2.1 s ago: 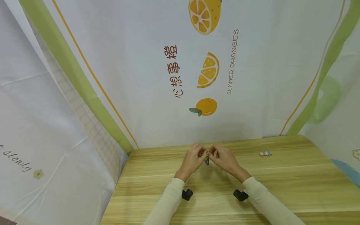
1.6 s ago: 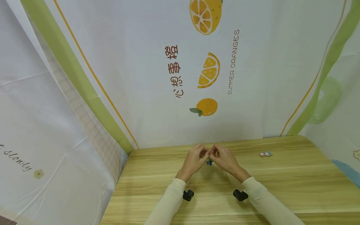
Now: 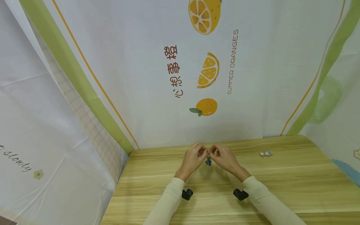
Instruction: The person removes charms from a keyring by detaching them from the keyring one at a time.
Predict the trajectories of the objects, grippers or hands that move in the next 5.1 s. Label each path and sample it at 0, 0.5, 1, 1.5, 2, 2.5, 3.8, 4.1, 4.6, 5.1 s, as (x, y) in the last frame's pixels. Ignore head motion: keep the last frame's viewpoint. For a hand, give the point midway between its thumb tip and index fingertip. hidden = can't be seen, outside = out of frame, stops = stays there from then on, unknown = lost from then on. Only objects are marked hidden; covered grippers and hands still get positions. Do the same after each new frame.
green charm: (209, 160) (211, 161) (211, 161) (210, 161) (212, 159) (214, 159) (234, 149) (240, 148) (246, 147) (251, 148)
right hand: (207, 154) (208, 154) (208, 154) (208, 154) (210, 153) (213, 153) (234, 142) (241, 141) (247, 140) (251, 140)

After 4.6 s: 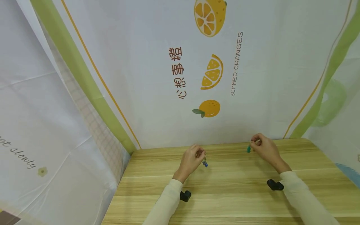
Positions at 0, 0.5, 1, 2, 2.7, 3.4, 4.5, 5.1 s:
green charm: (249, 149) (253, 150) (258, 152) (263, 153) (266, 153) stops
right hand: (249, 142) (254, 143) (259, 145) (268, 146) (276, 150) (279, 153) (268, 148) (245, 146)

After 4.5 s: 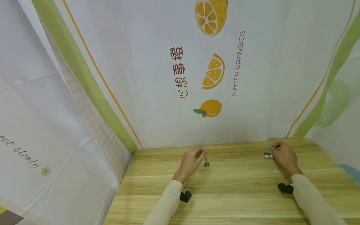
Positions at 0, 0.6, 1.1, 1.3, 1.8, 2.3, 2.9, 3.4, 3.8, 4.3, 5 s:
blue charm: (207, 164) (208, 163) (210, 163) (210, 162) (211, 162) (209, 162) (212, 162) (214, 160) (215, 159) (212, 159) (214, 162)
right hand: (270, 148) (247, 146) (228, 147) (221, 148) (210, 152) (206, 154) (207, 154) (209, 152) (211, 150) (209, 151) (211, 153)

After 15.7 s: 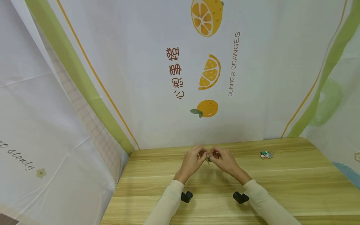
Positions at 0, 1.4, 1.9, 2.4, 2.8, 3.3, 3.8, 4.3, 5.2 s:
blue charm: (208, 159) (208, 159) (209, 157) (211, 159) (215, 159) (221, 157) (229, 155) (239, 153) (247, 150)
metal keyring with key: (208, 157) (209, 159) (207, 158) (205, 158) (204, 158) (201, 156) (198, 156) (194, 156) (188, 158)
left hand: (205, 154) (206, 155) (204, 154) (203, 153) (202, 152) (199, 151) (195, 151) (192, 153) (185, 154)
right hand: (207, 157) (207, 157) (208, 156) (210, 154) (213, 153) (219, 151) (229, 149) (240, 147) (248, 144)

